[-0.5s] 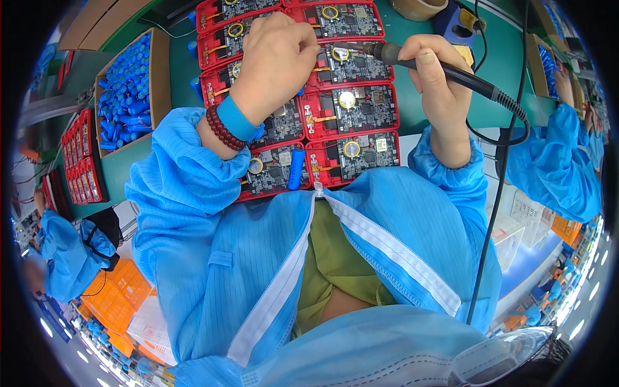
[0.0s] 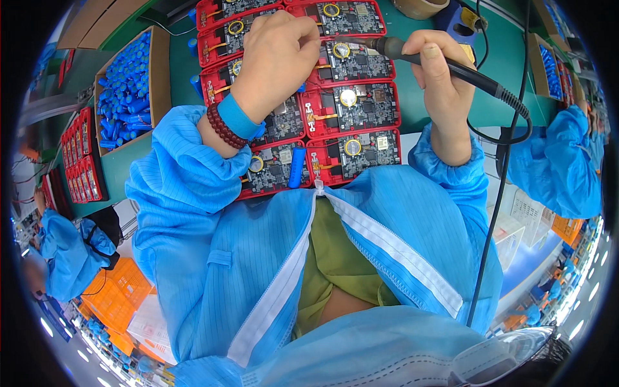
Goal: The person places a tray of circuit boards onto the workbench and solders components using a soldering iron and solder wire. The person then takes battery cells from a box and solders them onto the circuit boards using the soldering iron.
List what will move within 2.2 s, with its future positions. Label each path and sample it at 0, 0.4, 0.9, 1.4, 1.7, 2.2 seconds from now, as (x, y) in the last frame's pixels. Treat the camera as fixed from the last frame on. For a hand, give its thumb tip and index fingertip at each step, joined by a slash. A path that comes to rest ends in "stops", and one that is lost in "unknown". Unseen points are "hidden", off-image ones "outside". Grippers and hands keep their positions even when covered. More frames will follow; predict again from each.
black soldering iron: (419, 55) (421, 56) (413, 56) (409, 57) (427, 56) (470, 43)
right hand: (419, 45)/(402, 47) (424, 46)/(406, 48) (412, 46)/(395, 47) (409, 49)/(392, 47) (438, 55)/(412, 48) (482, 72)/(468, 42)

